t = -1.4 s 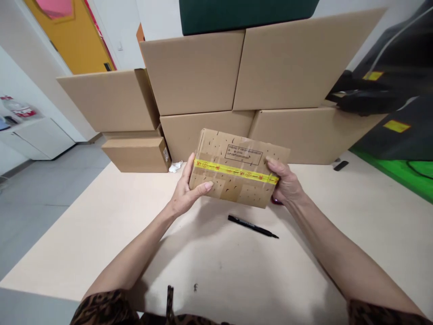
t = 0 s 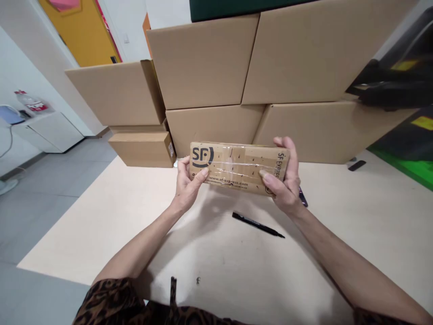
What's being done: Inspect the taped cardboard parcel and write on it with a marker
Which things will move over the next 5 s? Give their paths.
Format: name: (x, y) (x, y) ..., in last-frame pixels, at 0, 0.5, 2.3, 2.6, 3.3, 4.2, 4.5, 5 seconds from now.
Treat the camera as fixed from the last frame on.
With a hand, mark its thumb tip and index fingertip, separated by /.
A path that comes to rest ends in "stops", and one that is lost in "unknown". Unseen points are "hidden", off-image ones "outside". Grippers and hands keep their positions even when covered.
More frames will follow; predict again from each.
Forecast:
small cardboard parcel with yellow tape: (238, 168) (238, 169) (239, 167) (232, 173) (231, 184) (236, 174) (245, 170) (236, 161)
left hand: (206, 167)/(195, 158) (209, 172)/(200, 155) (184, 152)/(194, 145) (196, 163)/(184, 140) (233, 235)/(235, 176) (237, 222)/(209, 156) unknown
right hand: (260, 178)/(281, 138) (281, 147)/(264, 158) unknown

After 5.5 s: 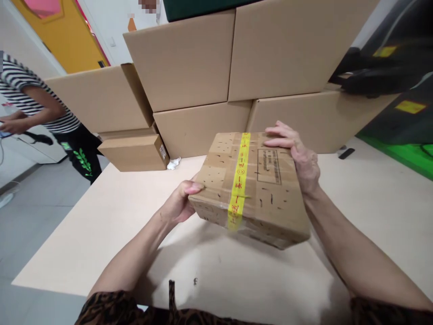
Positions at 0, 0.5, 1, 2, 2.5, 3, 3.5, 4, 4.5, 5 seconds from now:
small cardboard parcel with yellow tape: (250, 188) (232, 176) (219, 178) (222, 187) (224, 185) (201, 190) (209, 198) (226, 163) (238, 148) (228, 160)
left hand: (202, 188)/(217, 178) (195, 172)/(204, 171) (175, 160)/(191, 162) (157, 182)/(153, 138) (218, 182)/(190, 145) (247, 235)/(249, 191) (214, 197)/(209, 158) (234, 223)/(223, 169) (214, 195)/(190, 157) (211, 188)/(191, 150)
right hand: (289, 148)/(263, 145) (271, 167)/(248, 150) (251, 220)/(248, 167) (240, 196)/(228, 154) unknown

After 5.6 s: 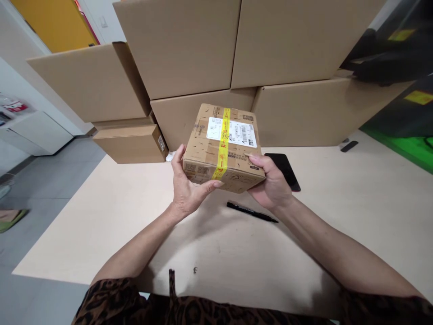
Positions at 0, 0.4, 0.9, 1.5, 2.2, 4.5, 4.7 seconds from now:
small cardboard parcel with yellow tape: (224, 148) (229, 141) (220, 143) (224, 152) (233, 171) (225, 163) (221, 168)
left hand: (220, 184)/(184, 146) (194, 165)/(190, 148) (198, 156)/(202, 152) (193, 155)/(208, 157) (200, 157)/(220, 168) (205, 168)/(200, 146) (196, 154)/(199, 145)
right hand: (245, 153)/(231, 140) (243, 161)/(245, 134) (245, 157)/(245, 135) (241, 174)/(242, 130) (251, 201)/(243, 147) (242, 155)/(248, 122) (232, 160)/(235, 132)

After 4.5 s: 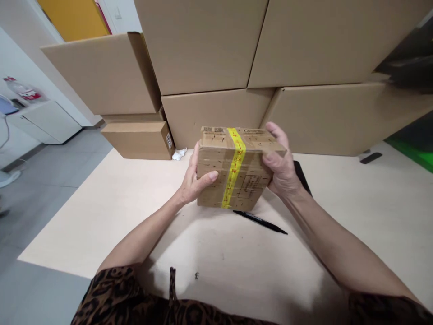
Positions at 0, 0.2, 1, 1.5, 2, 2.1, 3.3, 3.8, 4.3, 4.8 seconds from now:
small cardboard parcel with yellow tape: (237, 166) (231, 171) (241, 149) (238, 150) (229, 154) (229, 154) (231, 173) (226, 160) (227, 159) (227, 156)
left hand: (215, 171)/(210, 147) (207, 155)/(210, 145) (217, 176)/(208, 139) (208, 168)/(199, 137) (216, 171)/(177, 138) (212, 167)/(181, 136) (211, 205)/(209, 148) (213, 191)/(189, 143) stops
right hand: (258, 159)/(266, 124) (246, 164)/(249, 134) (257, 148)/(252, 146) (259, 146)/(249, 147) (259, 149)/(238, 150) (259, 150)/(237, 151) (253, 140)/(234, 157) (247, 152)/(242, 158) (262, 172)/(269, 189) (258, 226)/(264, 224)

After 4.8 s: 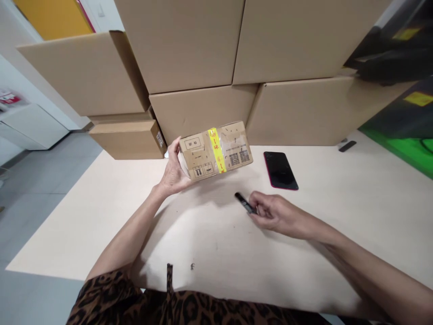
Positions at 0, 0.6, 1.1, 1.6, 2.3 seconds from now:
black marker pen: (252, 210) (299, 163) (285, 167) (266, 166) (245, 218)
right hand: (247, 215)/(253, 213) (270, 161)/(277, 159) (237, 156)/(251, 162) (228, 158)/(238, 167) (252, 203)/(241, 205)

